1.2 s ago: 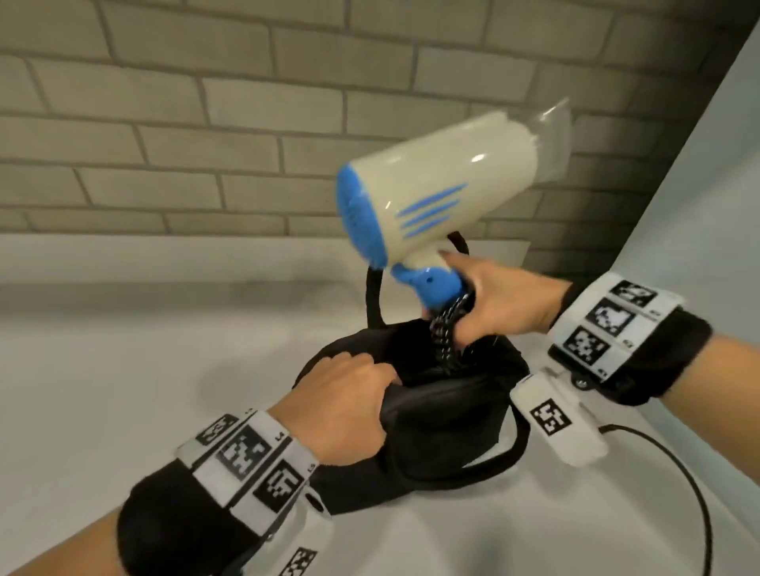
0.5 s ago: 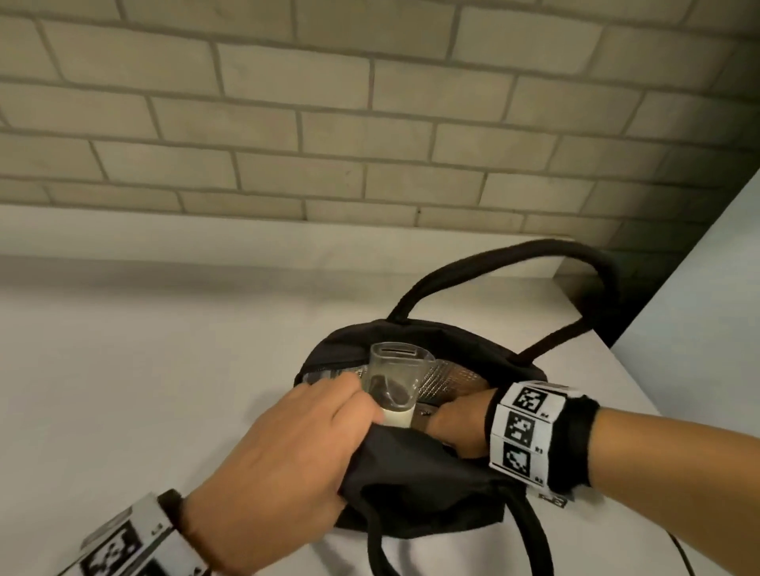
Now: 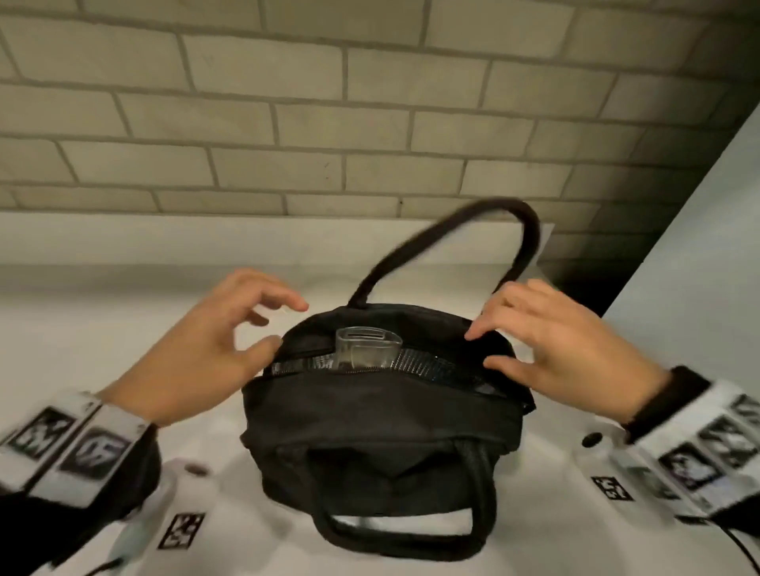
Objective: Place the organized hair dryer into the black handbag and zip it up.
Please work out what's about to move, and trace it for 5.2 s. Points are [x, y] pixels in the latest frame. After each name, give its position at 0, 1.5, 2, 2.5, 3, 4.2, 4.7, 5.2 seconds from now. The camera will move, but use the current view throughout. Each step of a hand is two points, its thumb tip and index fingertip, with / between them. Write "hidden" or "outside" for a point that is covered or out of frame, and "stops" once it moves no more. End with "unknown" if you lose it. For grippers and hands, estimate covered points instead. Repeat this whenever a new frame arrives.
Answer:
black handbag: [387, 416] [383, 395] [374, 399] [353, 409] [345, 414] [346, 435] [367, 426] [389, 422]
left hand: [284, 357]/[312, 309] [261, 410]/[269, 426] [251, 348]/[238, 381] [274, 327]/[233, 363] [259, 355]/[259, 349] [301, 389]/[291, 387] [273, 404]/[270, 402] [354, 435]/[381, 364]
right hand: [487, 373]/[467, 340] [455, 324]/[455, 308] [313, 414]/[276, 378] [242, 364]/[269, 352] [240, 352]/[253, 353] [290, 331]/[302, 359] [417, 309]/[437, 328] [519, 338]/[521, 346]

